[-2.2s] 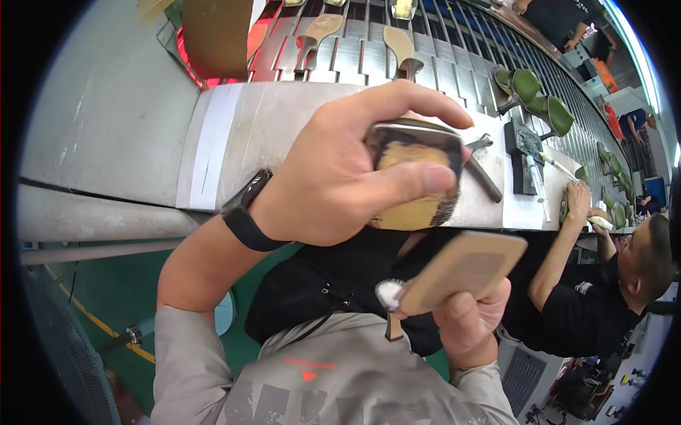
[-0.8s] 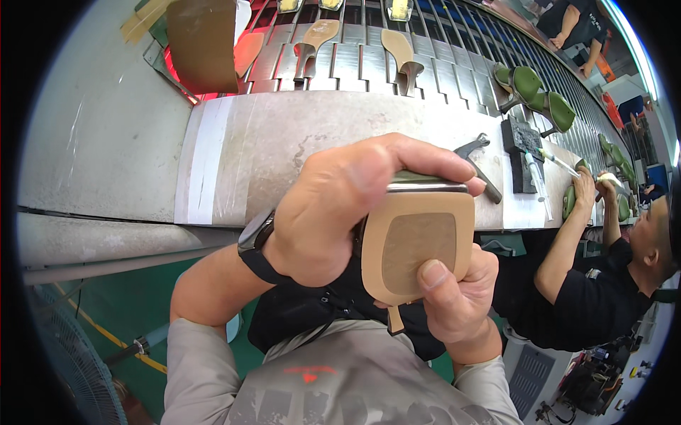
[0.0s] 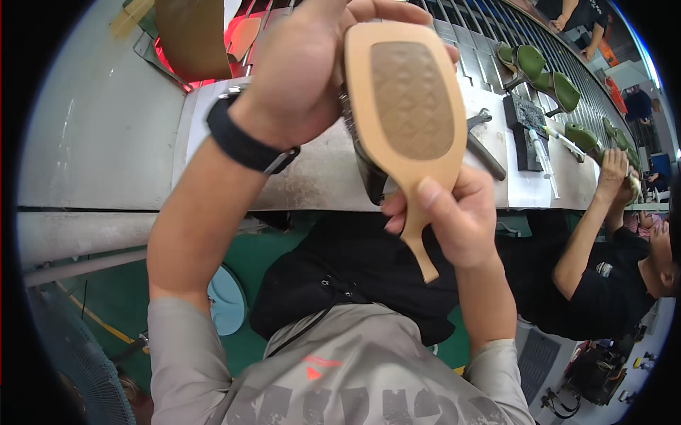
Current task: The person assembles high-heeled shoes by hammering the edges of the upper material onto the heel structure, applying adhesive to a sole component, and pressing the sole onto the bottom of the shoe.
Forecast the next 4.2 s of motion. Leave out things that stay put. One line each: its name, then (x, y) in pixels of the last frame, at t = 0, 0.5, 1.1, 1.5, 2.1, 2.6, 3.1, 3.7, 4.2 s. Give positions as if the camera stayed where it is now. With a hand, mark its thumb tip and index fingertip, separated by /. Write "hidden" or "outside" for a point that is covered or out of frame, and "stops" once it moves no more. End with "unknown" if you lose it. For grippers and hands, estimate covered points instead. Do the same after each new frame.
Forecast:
shoe upper on green last: (364, 154) (396, 124) (398, 112) (355, 186) (353, 192) (363, 131) (460, 160) (364, 165) (363, 155)
tan sole with metallic high heel: (410, 127) (448, 124) (452, 121) (329, 235) (322, 250) (423, 148) (447, 188) (391, 179) (385, 211)
left hand: outside/(424, 22) (446, 172)/(450, 54) (452, 132)/(449, 57) (349, 270)/(362, 152) (346, 283)/(337, 174) (396, 195)/(413, 99) (391, 116)/(409, 123) (374, 82)/(392, 105) (325, 73)/(387, 118)
right hand: (418, 177)/(396, 179) (462, 145)/(429, 146) (458, 143)/(430, 144) (380, 231)/(393, 220) (371, 235)/(390, 233) (455, 183)/(464, 111) (531, 198)/(506, 177) (441, 161)/(412, 115) (411, 280)/(387, 223)

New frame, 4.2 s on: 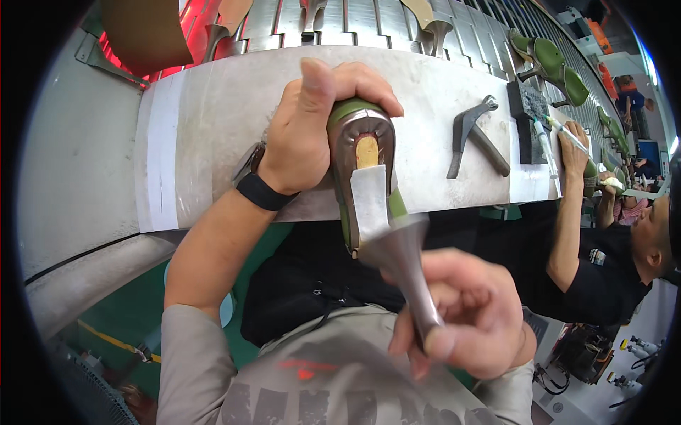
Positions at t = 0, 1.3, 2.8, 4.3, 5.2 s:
shoe upper on green last: (364, 170) (375, 173) (382, 186) (385, 183) (350, 130)
tan sole with metallic high heel: (396, 250) (408, 169) (418, 174) (422, 160) (342, 171)
left hand: (312, 59)/(391, 115) (431, 56)/(432, 86) (444, 67)/(431, 88) (454, 67)/(435, 91) (323, 196)/(319, 125)
right hand: (429, 337)/(396, 260) (419, 102)/(438, 131) (398, 144)/(437, 165) (402, 161)/(421, 153) (357, 170)/(367, 100)

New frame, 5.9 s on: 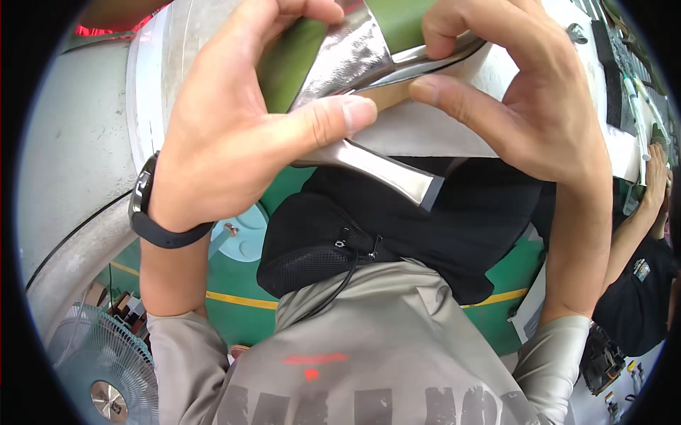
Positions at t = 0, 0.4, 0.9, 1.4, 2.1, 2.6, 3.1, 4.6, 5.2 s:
shoe upper on green last: (362, 45) (372, 43) (383, 38) (389, 40) (438, 29) (446, 36) (439, 42) (422, 45) (428, 28)
tan sole with metallic high heel: (383, 101) (381, 110) (399, 94) (406, 96) (464, 81) (463, 80) (457, 85) (406, 88) (432, 86)
cobbler's hammer: (577, 35) (577, 35) (577, 35) (561, 69) (643, 126) hidden hidden (472, 203) (598, 25)
left hand: (447, 85)/outside (417, 123)/outside (394, 84)/outside (368, 123)/outside (439, 93)/outside (414, 105)/outside (408, 105)/outside (431, 23)/(428, 0) (452, 67)/outside
right hand: (438, 79)/(450, 46) (435, 82)/(442, 42) (453, 68)/outside (578, 67)/(590, 48) (630, 128)/(597, 75) (583, 43)/(553, 17) (577, 54)/(548, 22) (393, 147)/(393, 96) outside

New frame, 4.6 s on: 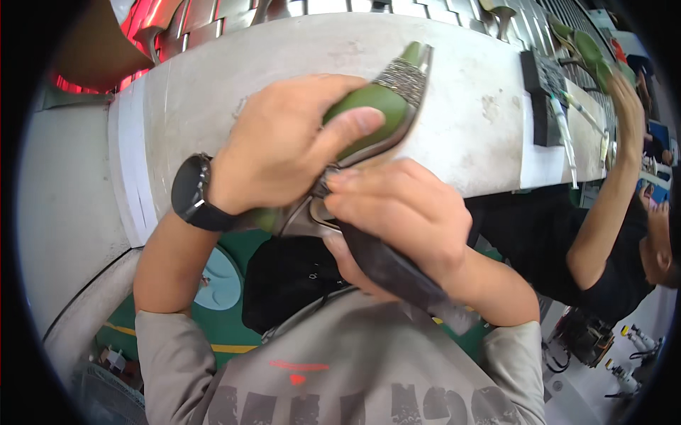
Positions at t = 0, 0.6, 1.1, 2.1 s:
shoe upper on green last: (362, 133) (366, 115) (462, 197) (290, 155)
tan sole with metallic high heel: (351, 170) (371, 162) (496, 201) (334, 136)
cobbler's hammer: (388, 263) (508, 80) (599, 382) (447, 287)
left hand: (367, 117)/(367, 87) (386, 144)/(375, 54) (486, 225)/(559, 129) (362, 210)/(331, 171)
right hand: (345, 221)/(342, 194) (469, 42)/(456, 37) (569, 347)/(603, 281) (407, 258)/(408, 233)

